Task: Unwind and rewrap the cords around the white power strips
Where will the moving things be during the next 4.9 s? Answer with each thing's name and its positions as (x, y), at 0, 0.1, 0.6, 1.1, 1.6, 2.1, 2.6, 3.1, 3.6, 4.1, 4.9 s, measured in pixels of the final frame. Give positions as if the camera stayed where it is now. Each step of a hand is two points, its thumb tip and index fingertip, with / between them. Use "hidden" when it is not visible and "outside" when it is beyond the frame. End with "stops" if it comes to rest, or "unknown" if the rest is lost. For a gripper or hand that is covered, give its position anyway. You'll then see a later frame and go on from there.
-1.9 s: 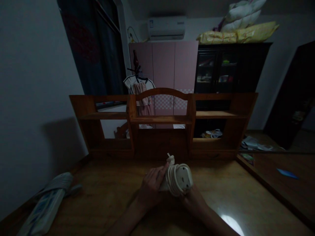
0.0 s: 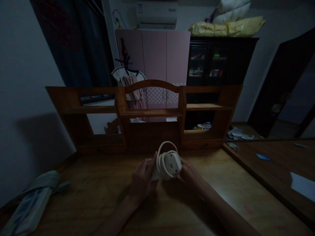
white power strip with cord: (162, 168) (165, 171) (159, 165) (151, 159) (165, 173) (159, 165) (152, 159) (164, 169) (166, 173) (164, 170) (162, 169)
left hand: (159, 174)/(156, 154) (158, 175)/(159, 157) (162, 175)/(153, 153) (152, 167)/(144, 152) (161, 181)/(163, 160) (155, 176)/(156, 154) (153, 168)/(145, 150) (161, 177)/(157, 157) (163, 180)/(164, 161) (163, 177)/(159, 155) (150, 179)/(158, 164)
right hand: (177, 170)/(169, 164) (177, 169)/(170, 161) (184, 162)/(187, 145) (184, 158)/(194, 143) (185, 154)/(184, 157) (191, 153)/(191, 153) (188, 153)/(190, 151) (182, 154)/(171, 162) (182, 160)/(176, 159) (182, 158)/(181, 154) (183, 156)/(183, 163)

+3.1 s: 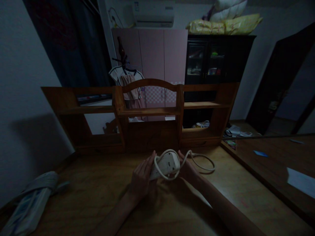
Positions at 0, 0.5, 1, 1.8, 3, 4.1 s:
white power strip with cord: (161, 167) (164, 171) (162, 167) (160, 167) (157, 167) (135, 158)
left hand: (159, 175)/(155, 155) (161, 178)/(162, 159) (161, 175)/(157, 153) (148, 177)/(156, 162) (155, 175)/(154, 157) (141, 159)/(138, 156)
right hand: (179, 152)/(169, 160) (179, 157)/(174, 156) (180, 155)/(179, 152) (181, 154)/(180, 161) (185, 153)/(187, 159) (193, 146)/(192, 139)

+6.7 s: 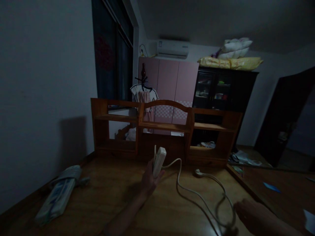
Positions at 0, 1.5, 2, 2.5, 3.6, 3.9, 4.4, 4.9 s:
white power strip with cord: (158, 165) (182, 198) (188, 205) (178, 186) (177, 184) (177, 184) (180, 189) (184, 201)
left hand: (162, 170)/(155, 158) (181, 205)/(185, 200) (181, 210)/(190, 198) (169, 193)/(178, 175) (171, 191)/(176, 172) (174, 193)/(177, 173) (174, 198)/(182, 184) (177, 206)/(187, 190)

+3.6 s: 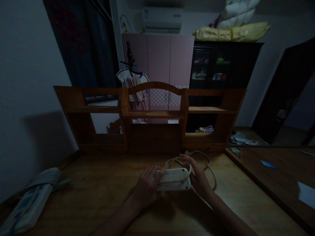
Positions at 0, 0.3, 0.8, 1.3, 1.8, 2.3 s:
white power strip with cord: (168, 180) (168, 180) (171, 185) (175, 200) (144, 167) (144, 176)
left hand: (162, 187)/(167, 166) (165, 189)/(168, 167) (165, 195)/(173, 180) (167, 206)/(178, 188) (146, 167)/(152, 162) (145, 163)/(148, 173)
right hand: (187, 166)/(182, 159) (184, 169)/(182, 156) (182, 169)/(182, 155) (188, 165)/(183, 156) (192, 161)/(187, 157) (192, 161)/(188, 155)

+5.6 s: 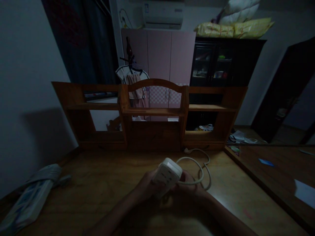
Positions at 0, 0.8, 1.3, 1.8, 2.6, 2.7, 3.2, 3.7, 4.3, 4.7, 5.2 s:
white power strip with cord: (164, 179) (162, 187) (160, 187) (163, 179) (161, 170) (161, 170) (165, 175) (168, 174) (165, 171) (164, 170) (165, 175)
left hand: (164, 183)/(167, 178) (163, 182)/(169, 186) (165, 183)/(171, 185) (168, 181)/(169, 171) (152, 177)/(159, 158) (153, 176)/(158, 156) (169, 182)/(165, 159) (169, 182)/(165, 158) (166, 178)/(162, 155) (167, 175)/(159, 153) (168, 181)/(167, 160)
right hand: (174, 190)/(169, 176) (189, 167)/(187, 151) (185, 162)/(189, 163) (186, 162)/(192, 168) (185, 169)/(186, 172) (185, 169)/(185, 172) (187, 164)/(187, 168) (189, 161)/(187, 167) (185, 162)/(183, 167) (186, 164)/(182, 163) (183, 172)/(181, 170)

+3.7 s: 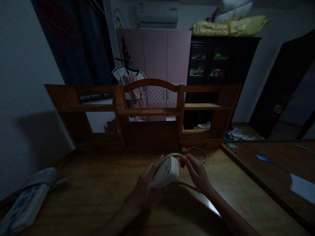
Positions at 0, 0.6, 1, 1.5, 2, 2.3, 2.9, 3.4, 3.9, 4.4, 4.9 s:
white power strip with cord: (164, 174) (162, 170) (160, 169) (162, 174) (172, 195) (157, 191) (152, 190) (150, 178) stops
left hand: (166, 182)/(161, 157) (163, 178)/(158, 155) (163, 174)/(155, 153) (165, 180)/(163, 159) (170, 189)/(180, 187) (159, 183)/(171, 185) (157, 183)/(170, 184) (150, 169)/(163, 172) (147, 162)/(163, 167) (149, 166)/(163, 168) (148, 163)/(162, 168)
right hand: (185, 159)/(183, 166) (181, 161)/(180, 166) (182, 162)/(178, 162) (179, 171)/(178, 169) (183, 167)/(183, 169) (170, 163)/(168, 163) (169, 151)/(161, 147) (159, 143)/(161, 144) (161, 137)/(159, 141) (163, 137)/(160, 142) (157, 141)/(155, 147)

